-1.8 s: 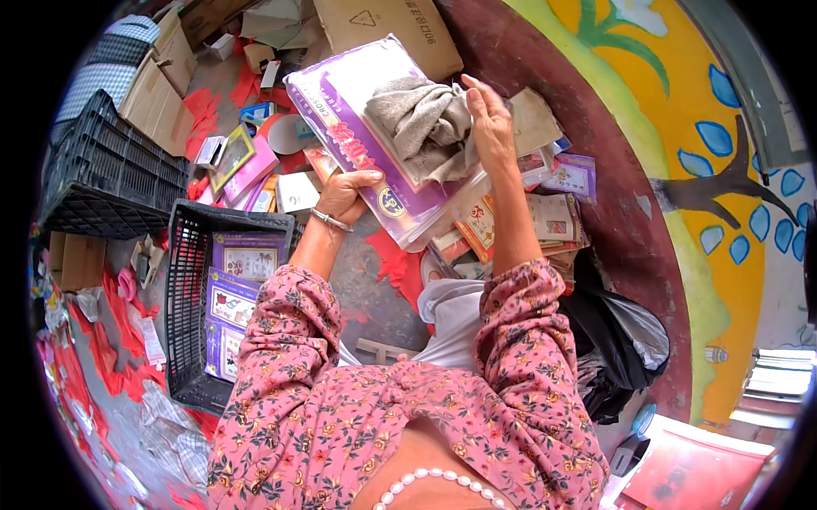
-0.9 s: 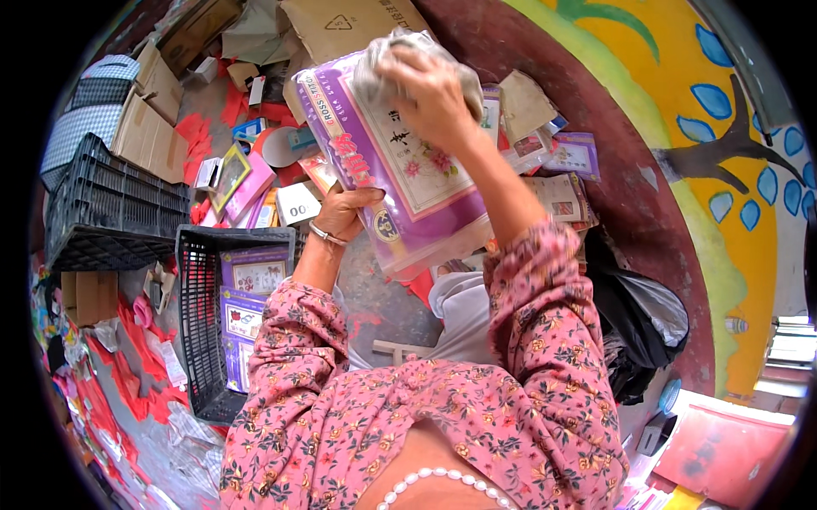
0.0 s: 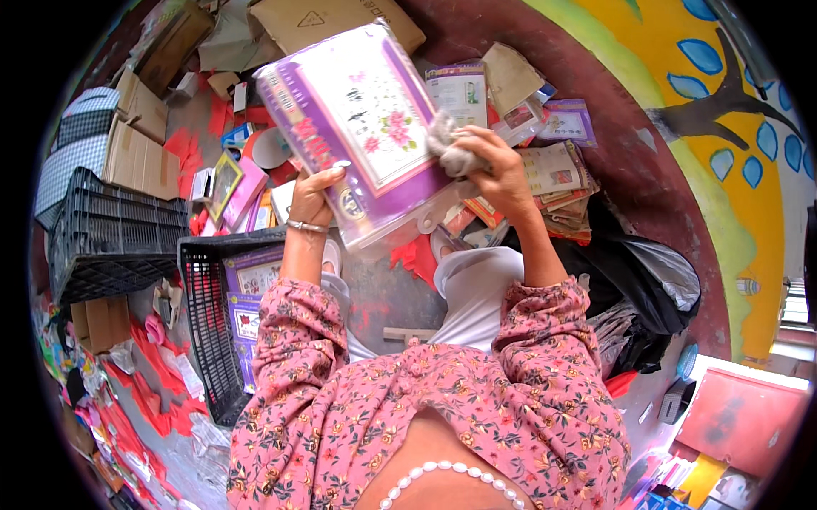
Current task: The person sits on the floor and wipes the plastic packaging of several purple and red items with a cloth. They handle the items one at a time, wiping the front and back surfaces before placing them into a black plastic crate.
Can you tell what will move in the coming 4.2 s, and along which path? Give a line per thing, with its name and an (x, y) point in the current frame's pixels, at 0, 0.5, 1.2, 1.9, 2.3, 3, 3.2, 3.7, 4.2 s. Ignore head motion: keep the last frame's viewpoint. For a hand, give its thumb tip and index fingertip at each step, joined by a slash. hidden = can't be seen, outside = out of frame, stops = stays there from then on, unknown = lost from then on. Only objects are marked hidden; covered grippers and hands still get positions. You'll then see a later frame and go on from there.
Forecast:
purple cross-stitch kit in plastic packaging: (361, 130) (350, 114) (325, 112) (327, 109) (345, 113) (331, 122) (344, 119) (324, 113) (364, 108)
grey-beige wiping cloth: (454, 145) (382, 148) (469, 122) (428, 145) (417, 139) (402, 125) (502, 127) (420, 115) (362, 156)
left hand: (338, 171)/(337, 148) (333, 158)/(341, 136) (319, 151)/(308, 132) (336, 149)/(326, 134) (342, 160)/(335, 139) (328, 157)/(323, 146) (332, 157)/(327, 144) (332, 157)/(321, 139) (314, 151)/(340, 136)
right hand: (474, 163)/(461, 138) (352, 174)/(338, 153) (488, 101)/(493, 92) (422, 137)/(431, 117) (400, 139)/(404, 120) (411, 130)/(400, 116) (505, 107)/(512, 97) (429, 101)/(433, 78) (366, 194)/(358, 164)

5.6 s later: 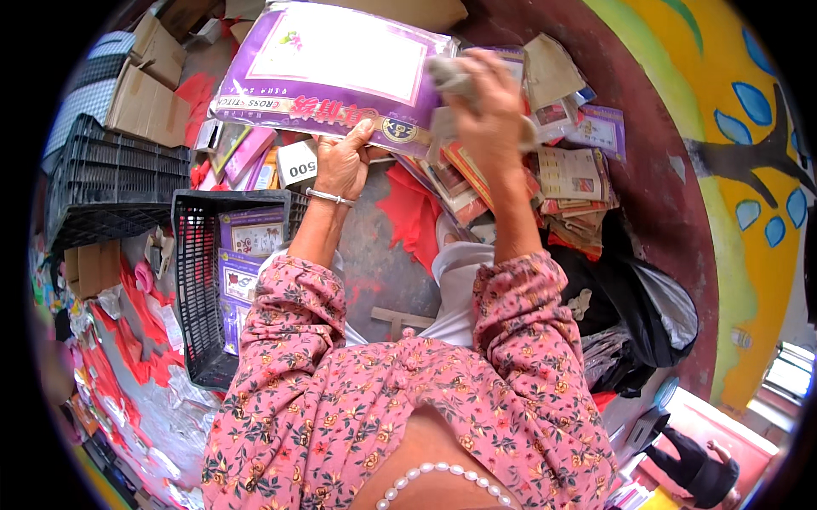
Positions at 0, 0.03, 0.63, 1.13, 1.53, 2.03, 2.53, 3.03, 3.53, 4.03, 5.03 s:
purple cross-stitch kit in plastic packaging: (338, 74) (341, 73) (311, 73) (368, 59) (468, 86) (431, 135) (426, 185) (400, 153) (380, 138) (393, 157) (406, 137)
grey-beige wiping cloth: (460, 97) (447, 94) (398, 171) (438, 158) (523, 159) (508, 175) (524, 167) (559, 139) (461, 168) (472, 127) (435, 76)
left hand: (364, 123)/(366, 115) (365, 123)/(368, 116) (336, 106)/(337, 94) (398, 137)/(403, 128) (361, 145)/(366, 134) (373, 149)/(320, 82) (378, 176)/(391, 148) (355, 152)/(361, 138) (339, 141)/(345, 127) (351, 152)/(355, 136) (374, 133)/(373, 126)
right hand: (452, 100)/(458, 75) (434, 108)/(436, 84) (417, 139)/(410, 137) (479, 98)/(465, 91) (572, 114)/(547, 97) (516, 115)/(502, 109) (507, 105)/(487, 106) (588, 110)/(574, 97) (437, 168)/(440, 149) (463, 98)/(472, 85) (482, 59)/(490, 54)

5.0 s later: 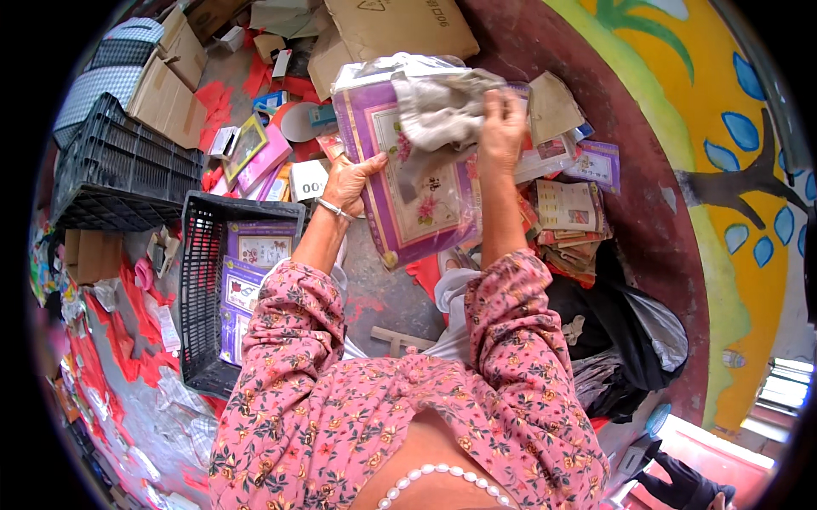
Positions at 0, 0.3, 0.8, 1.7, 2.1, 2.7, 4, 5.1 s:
purple cross-stitch kit in plastic packaging: (415, 163) (402, 165) (411, 162) (386, 135) (370, 120) (395, 116) (433, 118) (409, 120)
grey-beige wiping cloth: (444, 108) (397, 131) (445, 132) (518, 195) (468, 191) (475, 190) (380, 99) (414, 88)
left hand: (386, 158)/(385, 151) (387, 161)/(387, 153) (386, 157)/(386, 148) (337, 131)/(340, 123) (312, 124)/(320, 116) (341, 138)/(373, 120) (411, 182)/(410, 145) (381, 138)/(390, 129)
right hand: (486, 95)/(493, 89) (393, 114)/(401, 88) (465, 115)/(461, 91) (540, 178)/(524, 166) (507, 165)/(477, 157) (473, 156)/(472, 154) (380, 90)/(363, 66) (417, 76)/(426, 53)

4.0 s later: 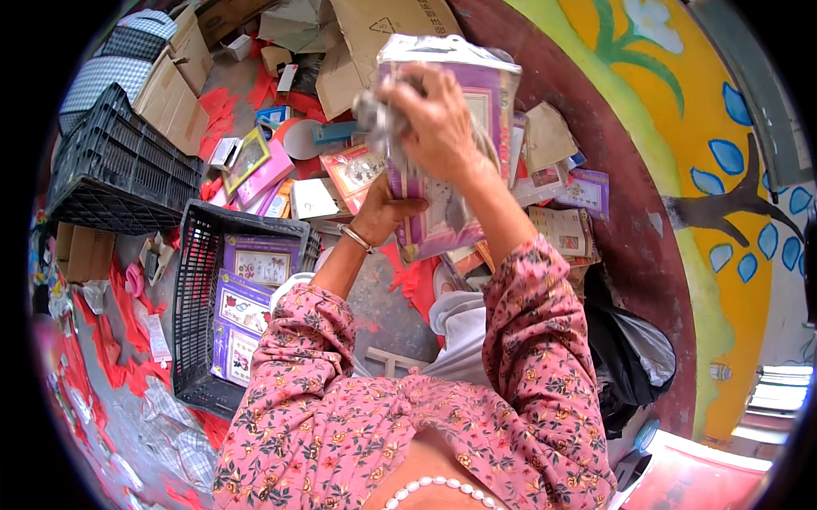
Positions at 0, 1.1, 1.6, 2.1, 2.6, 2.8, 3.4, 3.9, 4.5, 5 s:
purple cross-stitch kit in plastic packaging: (447, 147) (424, 147) (410, 140) (379, 123) (372, 122) (397, 131) (407, 136) (393, 122) (382, 114) (388, 123)
grey-beige wiping cloth: (402, 125) (433, 116) (415, 175) (449, 186) (464, 214) (479, 212) (461, 214) (508, 192) (492, 203) (495, 203)
left hand: (422, 208)/(423, 171) (396, 163)/(404, 154) (336, 142)/(373, 141) (306, 139)/(330, 133) (308, 137)/(326, 129) (329, 139)/(347, 134) (383, 175)/(385, 161) (375, 177)/(370, 157) (363, 175)/(359, 159) (359, 171)/(355, 155)
right hand: (402, 116)/(389, 91) (437, 105)/(447, 82) (376, 190)/(356, 170) (423, 234)/(407, 224) (502, 167)/(489, 166) (504, 177)/(475, 171) (463, 178)/(461, 166) (510, 169)/(509, 161) (517, 166)/(513, 161) (511, 165)/(497, 168)

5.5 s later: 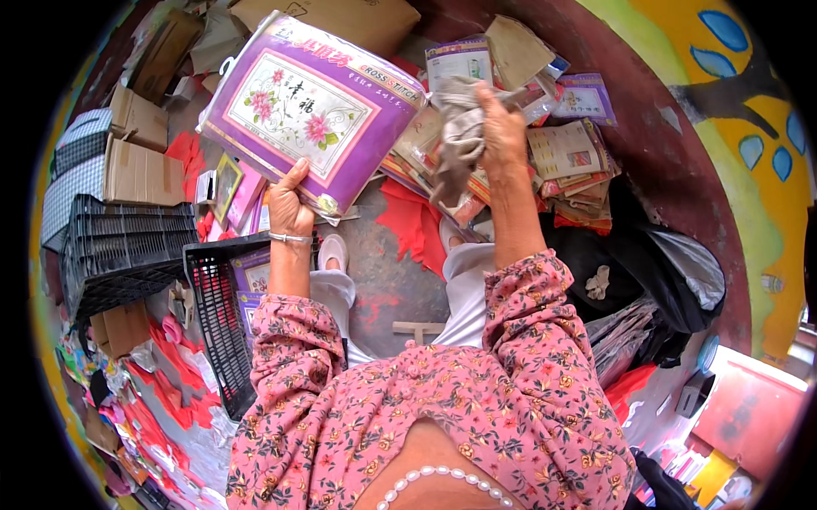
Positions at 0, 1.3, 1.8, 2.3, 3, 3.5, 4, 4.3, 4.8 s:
purple cross-stitch kit in plastic packaging: (309, 112) (320, 115) (302, 119) (297, 129) (257, 137) (272, 130) (277, 129) (265, 136) (255, 143)
grey-beige wiping cloth: (462, 133) (494, 86) (341, 191) (417, 111) (398, 193) (361, 214) (375, 181) (396, 146) (411, 152)
left hand: (305, 162)/(296, 147) (312, 162)/(306, 146) (306, 159)/(305, 149) (307, 150)/(306, 142) (278, 151)/(278, 143) (287, 148)/(293, 138) (316, 149)/(319, 140) (314, 150)/(313, 140) (295, 150)/(295, 140)
right hand: (479, 84)/(478, 88) (504, 60)/(501, 52) (358, 195)/(343, 175) (404, 106)/(411, 91) (378, 156)/(384, 166) (346, 181)/(346, 171) (363, 176)/(365, 170) (381, 135)/(388, 122) (420, 148)/(410, 133)

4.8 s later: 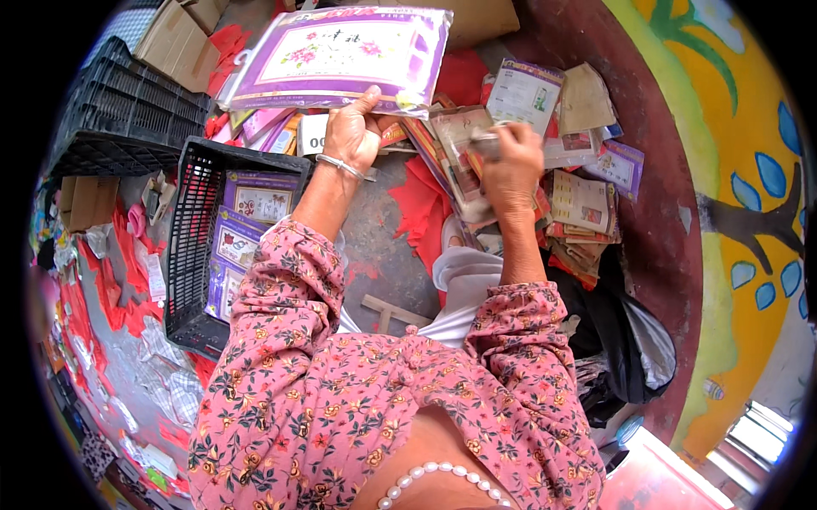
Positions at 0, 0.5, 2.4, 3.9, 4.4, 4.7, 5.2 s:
purple cross-stitch kit in plastic packaging: (340, 60) (363, 42) (455, 137) (464, 147) (486, 113) (487, 97) (479, 79)
grey-beige wiping cloth: (485, 148) (455, 168) (543, 176) hidden hidden hidden hidden
left hand: (379, 89)/(379, 78) (397, 97)/(400, 86) (395, 147)/(413, 128) (406, 142)/(415, 116) (358, 84)/(401, 94) (403, 109)/(419, 105) (428, 93)/(432, 77)
right hand: (495, 148)/(495, 131) (486, 148)/(485, 132) (548, 138)/(537, 136) (533, 149)/(514, 130) (555, 129)/(550, 120) (550, 121)/(546, 110) (592, 127)/(563, 90)

